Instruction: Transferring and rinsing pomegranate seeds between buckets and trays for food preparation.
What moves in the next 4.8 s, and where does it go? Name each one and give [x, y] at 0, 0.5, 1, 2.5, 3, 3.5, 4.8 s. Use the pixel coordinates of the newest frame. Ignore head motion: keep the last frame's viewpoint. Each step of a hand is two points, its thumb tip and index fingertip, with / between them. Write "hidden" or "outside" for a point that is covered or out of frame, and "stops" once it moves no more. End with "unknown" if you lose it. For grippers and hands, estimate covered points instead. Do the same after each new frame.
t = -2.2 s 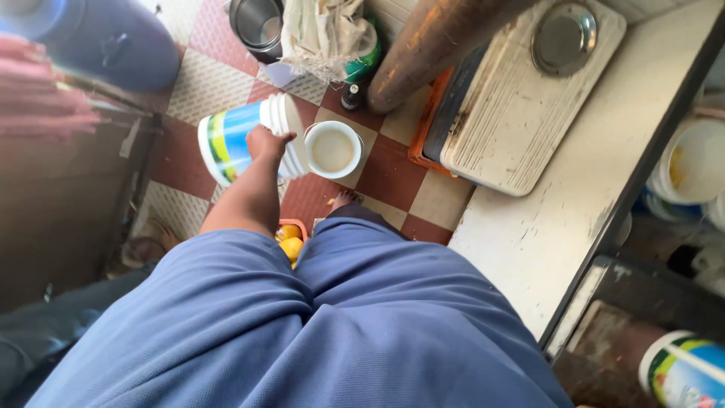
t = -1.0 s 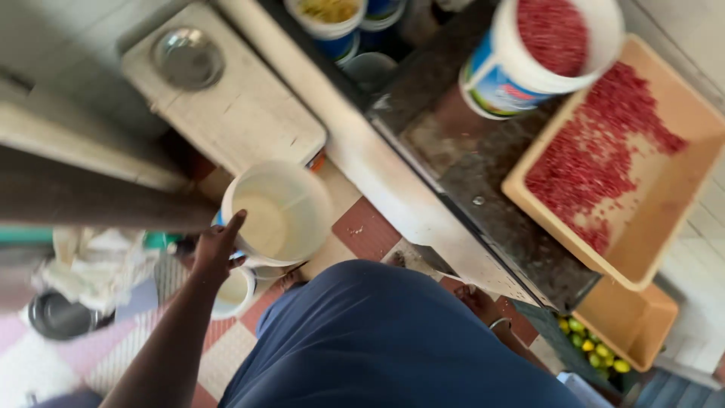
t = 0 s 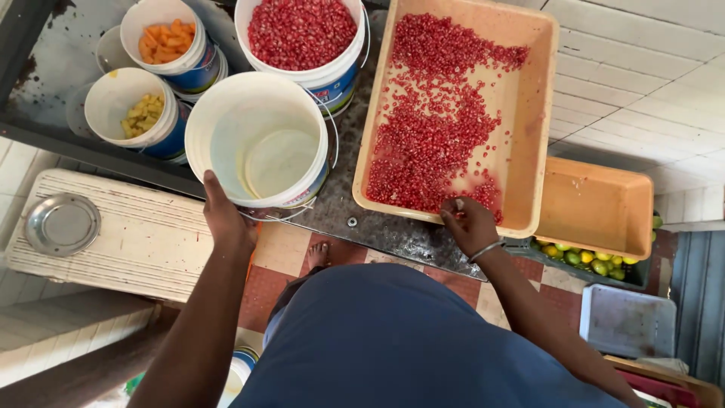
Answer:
large beige plastic tray: [457, 113] [457, 113] [445, 135] [460, 120] [461, 114] [456, 106] [454, 104]
heap of red pomegranate seeds: [431, 127] [431, 127] [425, 149] [419, 164] [423, 168] [432, 179] [437, 156]
left hand: [205, 175]/[226, 168] [329, 233]/[333, 230] [368, 168]/[354, 133] [368, 156]/[358, 123] [366, 156]/[356, 125] [369, 153]/[358, 120] [429, 125]/[439, 120]
right hand: [445, 210]/[448, 207] [454, 197]/[461, 183] [488, 62]/[524, 54] [397, 79]/[393, 69] [418, 52]/[419, 25] [414, 153]/[396, 146] [476, 139]/[452, 129]

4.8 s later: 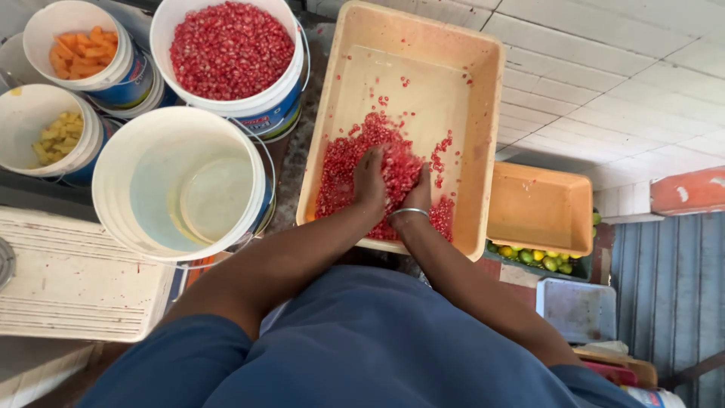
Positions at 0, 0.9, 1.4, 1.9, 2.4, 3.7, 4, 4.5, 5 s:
heap of red pomegranate seeds: [391, 176] [327, 94] [370, 168] [370, 168] [370, 168] [374, 193] [385, 173] [227, 119] [369, 198]
left hand: [378, 152]/[388, 146] [186, 96]/[212, 75] [171, 125]/[184, 118] [338, 183]/[317, 152] [313, 191]/[296, 160] [354, 166]/[366, 160] [360, 147]/[372, 143] [113, 116]/[145, 88] [271, 128]/[272, 106]
right hand: [426, 165]/[402, 155] [307, 90]/[266, 66] [244, 128]/[236, 122] [432, 144]/[452, 140] [391, 74]/[416, 54] [397, 161]/[370, 158] [410, 152]/[393, 146] [215, 85]/[187, 82] [349, 113]/[346, 106]

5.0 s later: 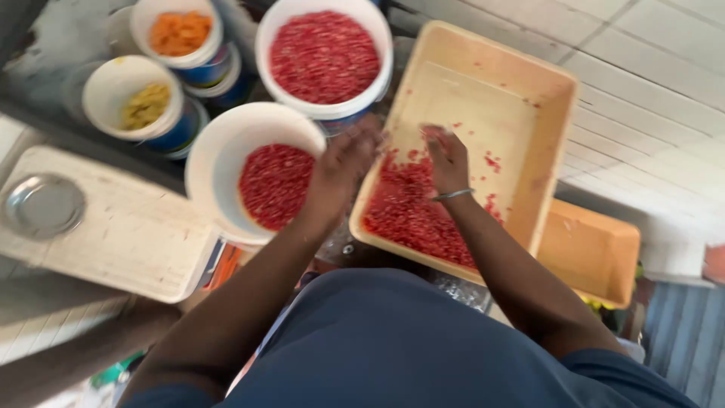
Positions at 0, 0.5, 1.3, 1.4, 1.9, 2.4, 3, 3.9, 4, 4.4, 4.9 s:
heap of red pomegranate seeds: [413, 213] [413, 213] [430, 236] [420, 231] [418, 238] [430, 211] [446, 165] [414, 221] [414, 221] [414, 221] [417, 241]
left hand: [365, 145]/[366, 123] [392, 201]/[391, 188] [423, 197]/[396, 179] [423, 199]/[399, 186] [412, 212]/[405, 213] [424, 192]/[430, 193] [421, 147]/[434, 144] [406, 189]/[405, 162] [407, 211]/[408, 179] [368, 223]/[356, 189] [389, 214]/[378, 183]
right hand: [429, 137]/[425, 129] [457, 129]/[486, 111] [443, 195]/[444, 174] [441, 226]/[438, 219] [438, 228]/[454, 225] [458, 200]/[442, 198] [473, 157]/[448, 151] [439, 178]/[454, 158] [462, 198]/[475, 178] [433, 143]/[460, 115] [411, 228]/[397, 208]

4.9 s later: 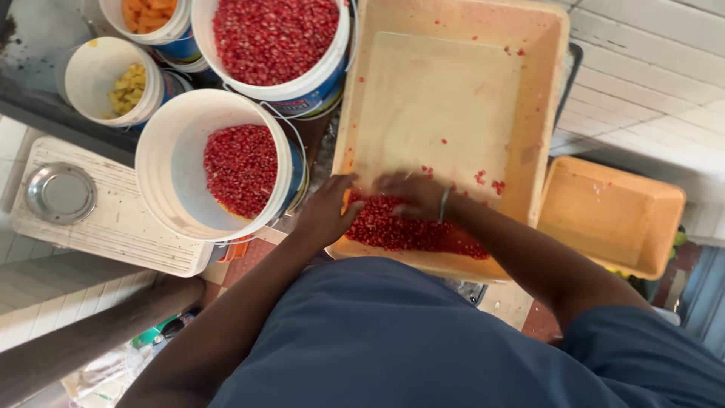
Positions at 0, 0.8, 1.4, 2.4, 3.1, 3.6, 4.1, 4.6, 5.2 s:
large beige plastic tray: [449, 134] [440, 137] [440, 137] [435, 138] [441, 141] [439, 137] stops
heap of red pomegranate seeds: [397, 227] [407, 221] [399, 221] [374, 222] [386, 231] [404, 227] [397, 223] [390, 217] [267, 138]
left hand: [360, 203]/[347, 168] [395, 201]/[374, 189] [411, 191]/[414, 193] [355, 229]/[349, 224] [356, 227]/[348, 213] [403, 202]/[373, 188] [391, 192]/[379, 197] [390, 199]/[399, 195] [348, 216]/[330, 197]
right hand: [390, 213]/[377, 191] [430, 221]/[461, 198] [426, 186]/[401, 195] [278, 132]/[263, 124] [361, 209]/[351, 179] [431, 209]/[432, 189] [415, 224]/[418, 206] [396, 183]/[378, 191] [250, 117]/[223, 136]

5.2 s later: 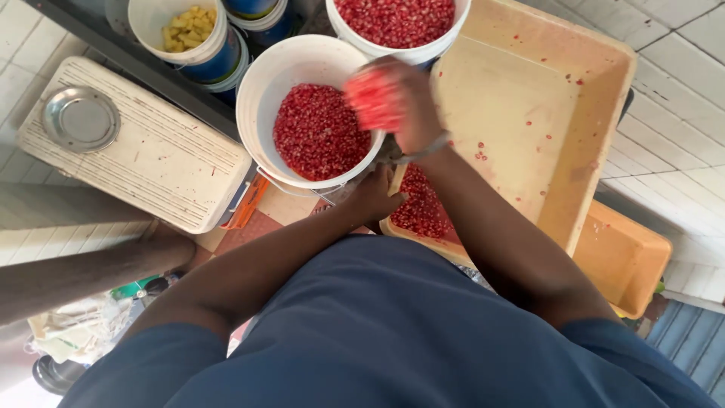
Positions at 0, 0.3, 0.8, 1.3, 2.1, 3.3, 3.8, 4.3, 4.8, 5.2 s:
large beige plastic tray: [510, 136] [511, 137] [509, 142] [510, 146] [510, 143] [513, 143] [508, 155] [506, 150] stops
heap of red pomegranate seeds: [376, 100] [424, 200] [406, 215] [410, 213] [507, 225] [507, 210] [507, 210] [507, 210] [540, 227] [549, 229]
left hand: [404, 198]/[387, 177] [397, 205]/[385, 181] [396, 204]/[393, 177] [393, 196]/[388, 180] [398, 190]/[385, 178] [393, 201]/[387, 188] [387, 204]/[386, 183] [393, 194]/[387, 179] stops
right hand: [404, 69]/[366, 82] [437, 107]/[432, 97] [412, 211]/[408, 194] [406, 210]/[403, 196] [480, 257]/[483, 252] [380, 96]/[373, 86] [473, 168]/[507, 142] [404, 224]/[395, 217] [474, 243]/[467, 240] [459, 236]/[453, 227]

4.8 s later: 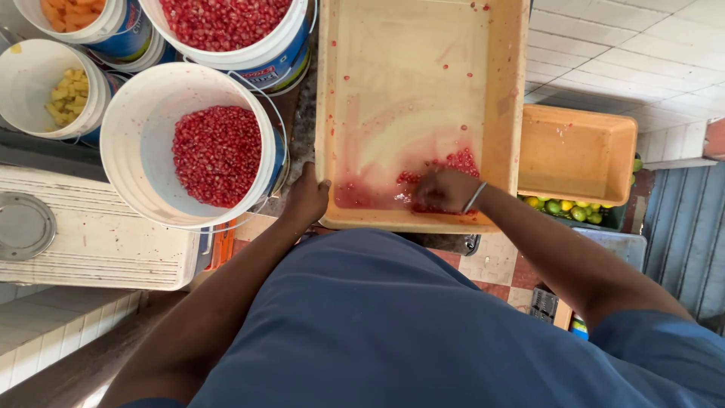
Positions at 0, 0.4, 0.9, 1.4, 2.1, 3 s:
large beige plastic tray: [420, 96] [419, 97] [417, 97] [417, 101] [416, 109] [414, 112]
heap of red pomegranate seeds: [447, 176] [458, 174] [455, 199] stops
left hand: [329, 182]/[316, 170] [328, 182]/[315, 171] [329, 181]/[312, 165] [324, 183]/[315, 161] [321, 189]/[313, 160] [316, 190]/[313, 168]
right hand: [425, 201]/[417, 200] [407, 201]/[398, 194] [449, 140]/[446, 130] [451, 147]/[446, 142] [447, 182]/[445, 179] [400, 190]/[389, 178]

